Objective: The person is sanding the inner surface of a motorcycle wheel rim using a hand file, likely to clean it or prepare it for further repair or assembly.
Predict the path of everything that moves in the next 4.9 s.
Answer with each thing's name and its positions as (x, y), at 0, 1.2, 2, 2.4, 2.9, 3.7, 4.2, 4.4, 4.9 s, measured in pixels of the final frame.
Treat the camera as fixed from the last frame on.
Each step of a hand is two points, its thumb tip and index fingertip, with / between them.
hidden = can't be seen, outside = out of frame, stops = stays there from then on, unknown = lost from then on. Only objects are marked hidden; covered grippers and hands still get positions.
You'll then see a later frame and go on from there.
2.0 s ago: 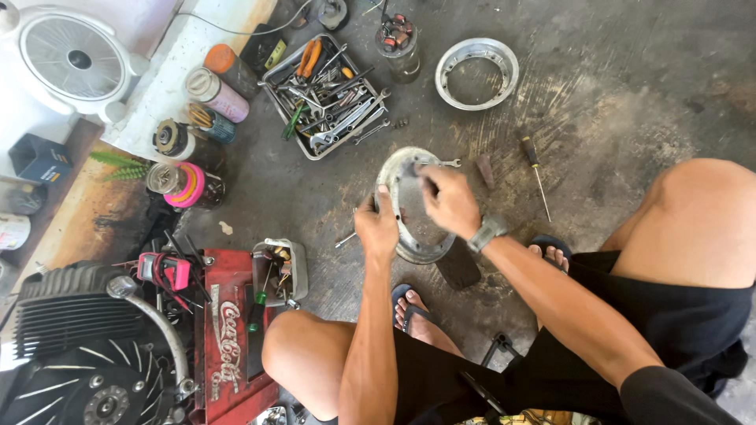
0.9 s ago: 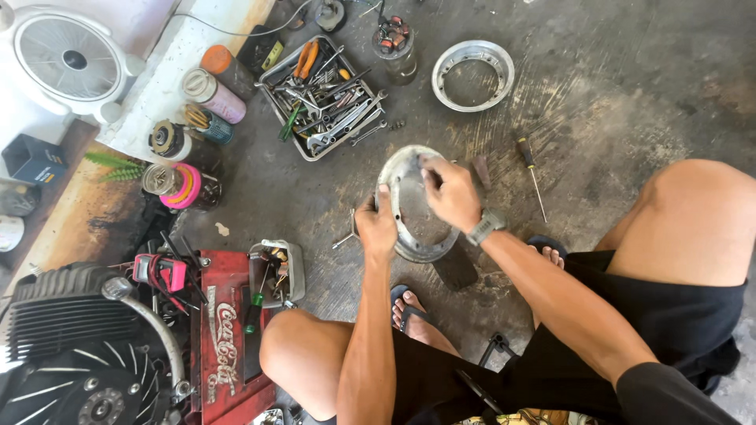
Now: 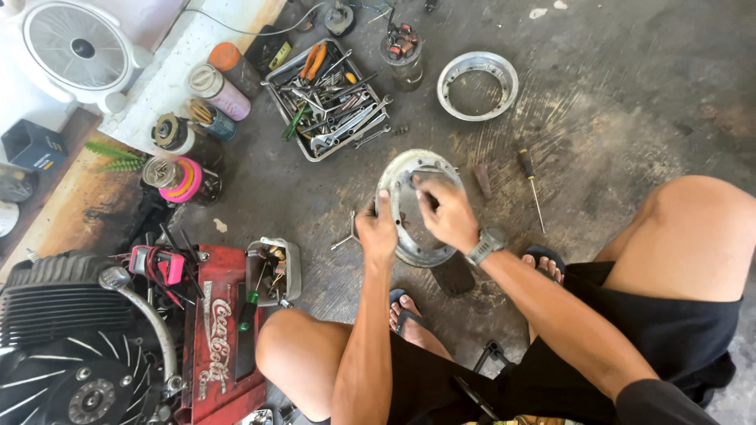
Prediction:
small black-handled wire brush: (430, 198) (430, 196) (435, 194) (444, 181) (441, 181) (439, 180) (447, 175) (433, 194) (431, 198)
right hand: (416, 191)/(412, 189) (418, 192)/(415, 189) (422, 188)/(419, 187) (433, 175)/(430, 173) (430, 177)/(428, 175) (428, 175)/(425, 173) (435, 171)/(433, 169) (415, 190)/(412, 187) (418, 193)/(415, 192)

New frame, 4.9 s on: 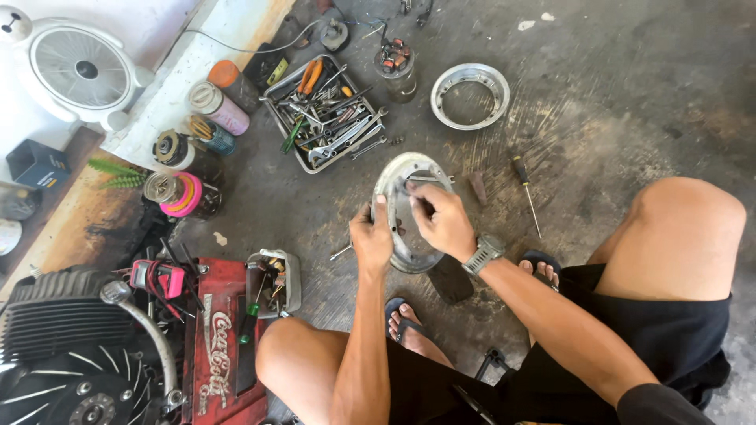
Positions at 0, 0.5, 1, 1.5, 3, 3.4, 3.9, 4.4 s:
small black-handled wire brush: (425, 204) (430, 203) (431, 201) (425, 222) (423, 226) (427, 212) stops
right hand: (412, 200)/(409, 199) (415, 197)/(412, 196) (418, 194)/(414, 194) (412, 217)/(410, 217) (409, 224)/(409, 226) (414, 209)/(413, 208) stops

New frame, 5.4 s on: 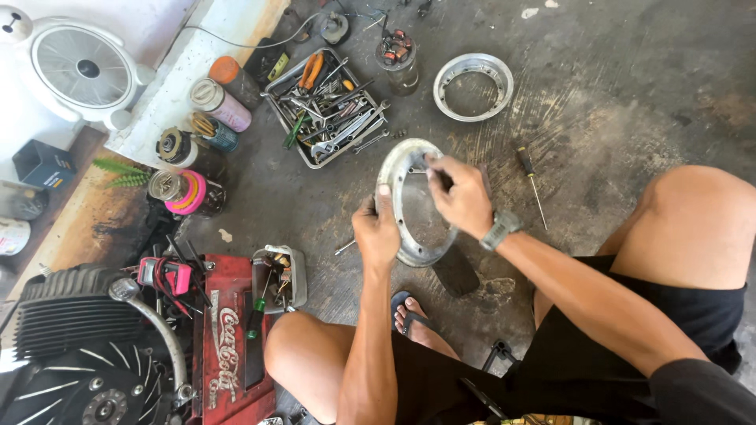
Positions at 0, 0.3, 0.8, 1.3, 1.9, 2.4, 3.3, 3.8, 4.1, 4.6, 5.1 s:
small black-handled wire brush: (443, 178) (435, 186) (442, 180) (444, 177) (430, 193) (435, 186) (454, 150) (457, 147) (456, 150) (505, 112) (456, 165)
left hand: (385, 192)/(399, 214) (384, 187)/(398, 209) (391, 197)/(399, 217) (391, 194)/(402, 215) (389, 191)/(405, 214) (392, 193)/(407, 216) (393, 196)/(405, 221) (396, 206)/(403, 230) (392, 200)/(405, 225) (380, 201)/(398, 225) (386, 196)/(399, 223)
right hand: (429, 176)/(428, 173) (422, 186)/(419, 184) (429, 179)/(425, 178) (431, 172)/(426, 171) (416, 190)/(413, 187) (425, 182)/(421, 181) (445, 152)/(442, 147) (447, 147)/(445, 140) (442, 153)/(439, 146) (497, 113)/(498, 105) (444, 167)/(437, 156)

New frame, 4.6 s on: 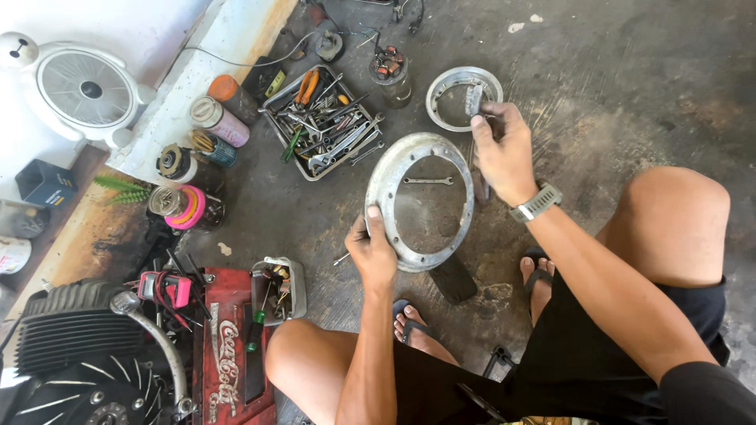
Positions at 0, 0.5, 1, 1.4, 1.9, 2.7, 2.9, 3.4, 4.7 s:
silver wheel rim half with bolt holes: (419, 202) (418, 217) (426, 222) (428, 227) (429, 227) (432, 226) (430, 226) (429, 225) (508, 157)
small black-handled wire brush: (489, 119) (445, 170) (438, 181) (444, 165) (442, 165) (442, 171) (447, 160) (445, 171) (563, 93)
left hand: (373, 206)/(390, 229) (379, 201)/(392, 227) (383, 203)/(400, 222) (386, 201)/(401, 221) (389, 199)/(401, 222) (392, 195)/(403, 221) (392, 194)/(402, 221) (391, 196)/(402, 221) (473, 97)/(480, 133)
right hand: (482, 120)/(483, 113) (433, 172)/(427, 162) (417, 184)/(422, 187) (425, 176)/(430, 175) (425, 172)/(436, 178) (425, 199)/(409, 204) (429, 187)/(411, 193) (421, 201)/(420, 207) (526, 105)/(543, 98)

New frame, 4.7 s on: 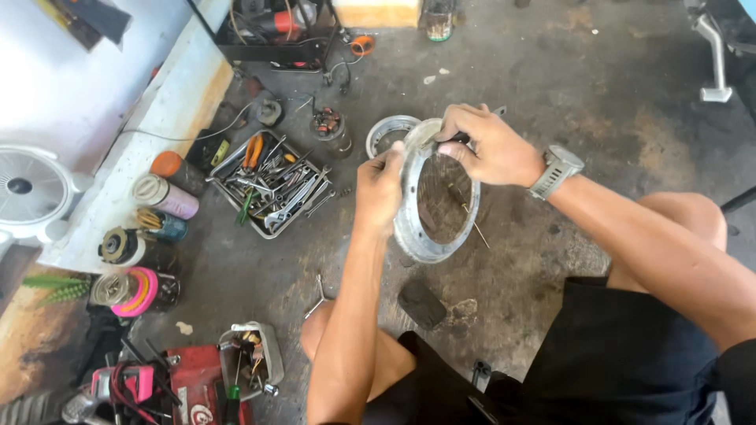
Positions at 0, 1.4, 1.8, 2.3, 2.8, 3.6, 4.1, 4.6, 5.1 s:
silver wheel rim half with bolt holes: (436, 190) (477, 222) (477, 223) (466, 238) (461, 232) (484, 220) (504, 219) (508, 225) (506, 217)
small black-handled wire brush: (463, 136) (499, 179) (504, 179) (490, 179) (492, 173) (519, 168) (535, 165) (532, 168) (533, 173)
left hand: (397, 148)/(409, 175) (429, 204)/(435, 200) (432, 215)/(451, 227) (425, 245)/(446, 244) (421, 245)/(444, 243) (445, 232)/(469, 232) (463, 227)/(488, 227) (468, 230)/(490, 233) (464, 227)/(488, 227)
right hand: (439, 148)/(450, 141) (482, 185)/(465, 160) (495, 200)/(490, 164) (480, 186)/(479, 178) (479, 181)/(483, 175) (504, 172)/(510, 166) (516, 169)/(523, 165) (511, 175)/(521, 168) (514, 178)/(524, 172)

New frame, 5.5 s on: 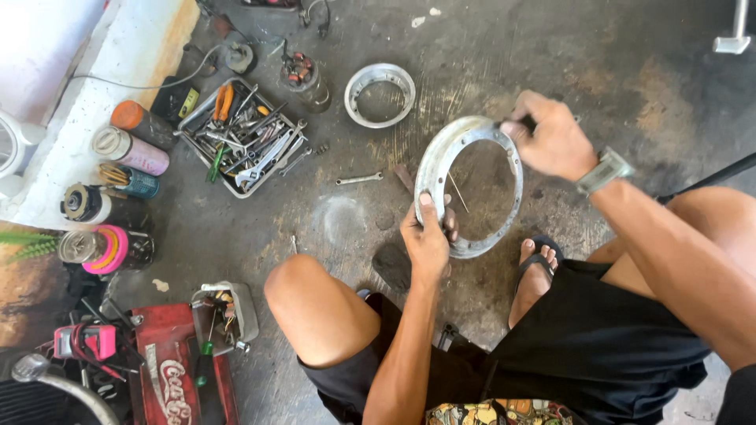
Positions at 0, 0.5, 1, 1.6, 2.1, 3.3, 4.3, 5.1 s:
silver wheel rim half with bolt holes: (469, 187) (465, 184) (468, 188) (482, 166) (503, 167) (469, 184) (498, 154) (499, 175)
small black-handled wire brush: (527, 123) (520, 125) (519, 125) (522, 111) (547, 110) (509, 122) (548, 118) (521, 157)
left hand: (425, 197)/(451, 198) (420, 195)/(447, 195) (419, 199)/(447, 198) (426, 187)/(457, 185) (445, 189)/(476, 188) (413, 205)/(442, 202) (494, 140)/(475, 112) (522, 168)/(513, 157)
right hand: (502, 134)/(513, 128) (503, 129)/(512, 122) (502, 128)/(510, 121) (504, 117)/(510, 109) (528, 120)/(535, 115) (490, 129)/(495, 128) (521, 118)/(520, 106) (532, 145)/(534, 136)

